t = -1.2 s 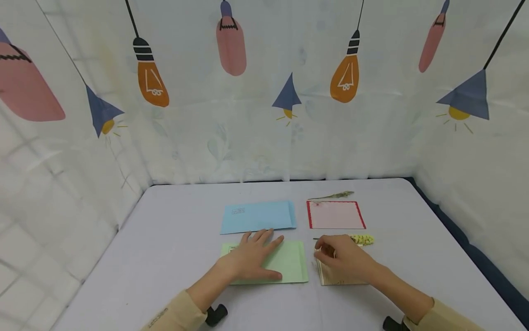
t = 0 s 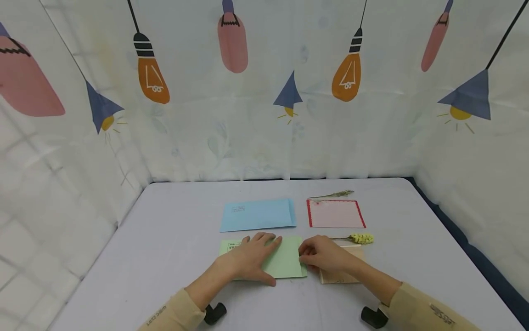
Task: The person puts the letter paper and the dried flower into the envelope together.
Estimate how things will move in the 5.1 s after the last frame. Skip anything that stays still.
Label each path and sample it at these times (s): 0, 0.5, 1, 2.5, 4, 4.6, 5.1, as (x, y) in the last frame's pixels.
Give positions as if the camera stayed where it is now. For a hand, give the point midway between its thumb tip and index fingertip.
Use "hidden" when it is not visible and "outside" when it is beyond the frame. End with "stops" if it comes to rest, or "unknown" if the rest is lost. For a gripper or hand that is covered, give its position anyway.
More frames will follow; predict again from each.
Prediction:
right hand: (291, 261) (290, 257) (288, 255) (335, 249) (351, 260) (352, 254) (350, 249)

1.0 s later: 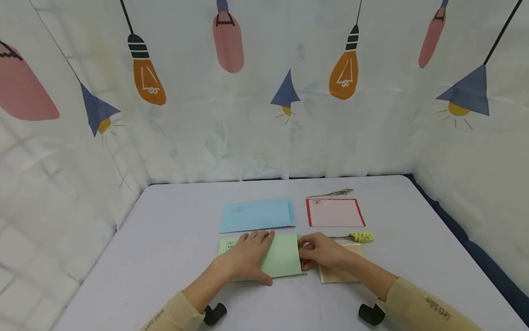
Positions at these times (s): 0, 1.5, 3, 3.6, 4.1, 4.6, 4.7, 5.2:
beige lined letter paper: (343, 264) (343, 264) (343, 264) (343, 264) (338, 262) (338, 257) (338, 255) (333, 244)
right hand: (287, 255) (334, 248) (350, 258) (352, 253) (349, 248) (351, 243) (352, 241) (349, 236)

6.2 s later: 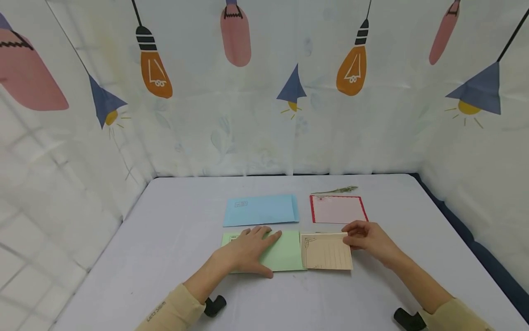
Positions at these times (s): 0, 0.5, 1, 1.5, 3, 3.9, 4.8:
beige lined letter paper: (326, 251) (318, 251) (310, 251) (308, 251) (306, 251) hidden hidden
right hand: (336, 239) (329, 238) (319, 237) (315, 240) (301, 242) (294, 244) (299, 246)

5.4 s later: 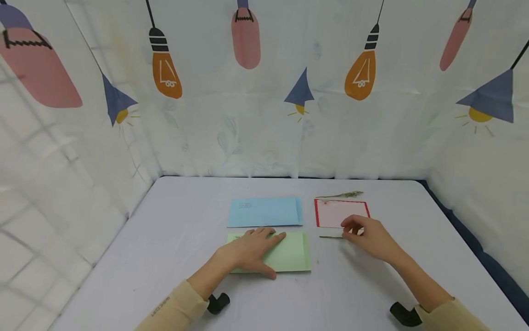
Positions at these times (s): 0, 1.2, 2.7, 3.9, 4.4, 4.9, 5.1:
yellow dried flower: (355, 237) (361, 237) (350, 234) (341, 246) (330, 247) (320, 247) (316, 247)
right hand: (336, 234) (363, 243) (357, 241) (349, 250) (337, 252) (326, 252) (321, 252)

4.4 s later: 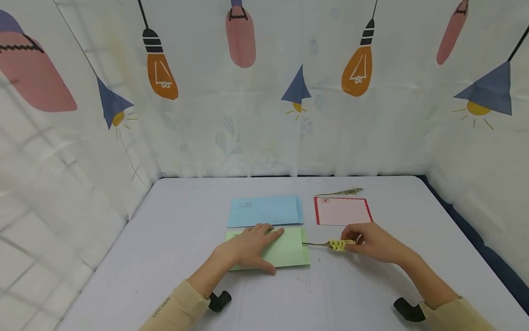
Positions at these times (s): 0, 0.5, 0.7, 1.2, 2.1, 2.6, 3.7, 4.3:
yellow dried flower: (330, 245) (320, 245) (315, 246) (309, 248) (308, 248) (307, 248) hidden hidden
right hand: (337, 249) (326, 249) (322, 250) (312, 251) (311, 250) (304, 252) (294, 251) (296, 250)

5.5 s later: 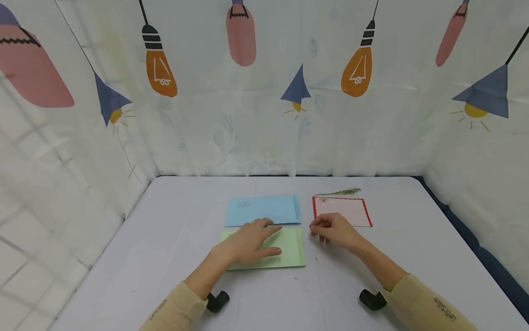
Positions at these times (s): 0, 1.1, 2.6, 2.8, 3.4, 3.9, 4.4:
right hand: (304, 233) (293, 205) (287, 207) stops

